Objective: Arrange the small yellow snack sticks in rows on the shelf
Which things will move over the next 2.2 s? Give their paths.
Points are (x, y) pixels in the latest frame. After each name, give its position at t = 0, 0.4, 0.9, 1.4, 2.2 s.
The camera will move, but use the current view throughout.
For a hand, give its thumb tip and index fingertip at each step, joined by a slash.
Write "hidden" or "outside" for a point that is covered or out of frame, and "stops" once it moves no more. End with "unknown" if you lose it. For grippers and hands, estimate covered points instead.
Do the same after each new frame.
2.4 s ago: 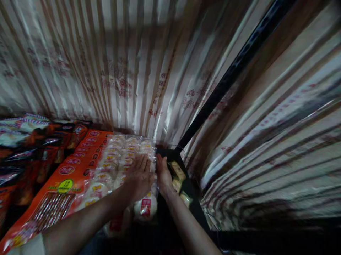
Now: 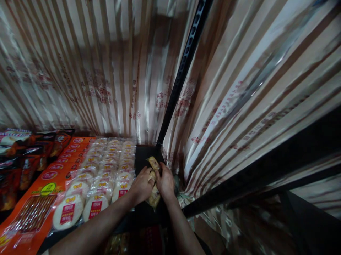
small yellow snack stick: (154, 164) (153, 164) (153, 162) (152, 157) (146, 151)
left hand: (150, 178)/(150, 169) (152, 168)/(152, 163) (154, 166)/(157, 164) (151, 160)/(154, 159) (150, 155)/(151, 156)
right hand: (158, 171)/(161, 163) (159, 168)/(159, 163) (157, 166)/(160, 161) (154, 162)/(157, 156) (150, 160)/(149, 150)

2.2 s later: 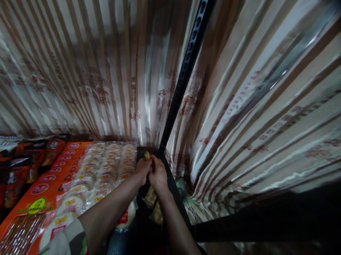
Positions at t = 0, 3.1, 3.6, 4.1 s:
small yellow snack stick: (148, 157) hidden hidden (140, 149)

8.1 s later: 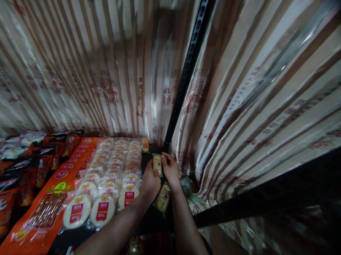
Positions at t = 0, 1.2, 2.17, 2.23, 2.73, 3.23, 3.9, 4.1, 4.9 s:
small yellow snack stick: (157, 166) (154, 158) (154, 154) (155, 153) (155, 153) (154, 155) (156, 155) (156, 155) (155, 151)

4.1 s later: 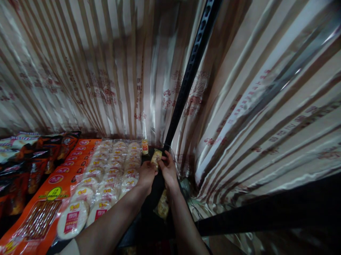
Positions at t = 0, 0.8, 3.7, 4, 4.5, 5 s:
small yellow snack stick: (156, 158) (155, 154) (154, 147) (153, 146) stops
left hand: (155, 163)/(154, 163) (154, 161)/(153, 158) (154, 157)/(156, 153) (155, 156)/(156, 152) stops
right hand: (158, 159)/(165, 151) (157, 160)/(158, 155) (153, 163)/(151, 154) (152, 163)/(151, 154) (153, 164)/(150, 156) (153, 164)/(150, 157)

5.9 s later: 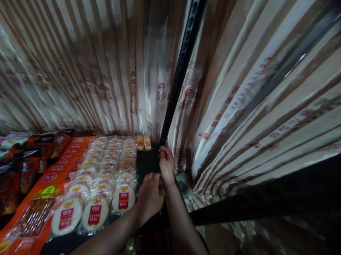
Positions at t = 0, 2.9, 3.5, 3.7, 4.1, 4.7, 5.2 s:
small yellow snack stick: (161, 186) (157, 147) (158, 144) (157, 144) (156, 142) (154, 140) (154, 139)
left hand: (159, 187)/(161, 176) (157, 151)/(157, 152) (157, 148)/(155, 148) (155, 149)/(154, 147) (153, 146)/(154, 146) (152, 148)/(153, 147) (150, 148)/(152, 148)
right hand: (162, 152)/(161, 147) (164, 150)/(160, 151) (158, 154)/(161, 148) (156, 155)/(157, 150) (156, 153)/(155, 147) (155, 152)/(155, 145) (155, 152)/(155, 144)

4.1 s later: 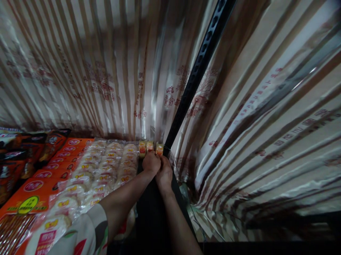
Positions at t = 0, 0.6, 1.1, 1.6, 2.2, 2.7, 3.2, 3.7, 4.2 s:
left hand: (157, 155)/(157, 155) (155, 157)/(155, 155) (153, 157)/(154, 156) (153, 156)/(154, 153) (154, 158)/(154, 153) (154, 157)/(154, 152) (153, 157)/(154, 153) (155, 160)/(156, 154) (154, 179)/(163, 176)
right hand: (159, 162)/(158, 155) (158, 162)/(158, 153) (157, 162)/(158, 152) (157, 162)/(155, 153) (155, 161)/(157, 150) (154, 162)/(154, 151) (153, 162)/(151, 152) (153, 162)/(151, 153) (159, 162)/(156, 153)

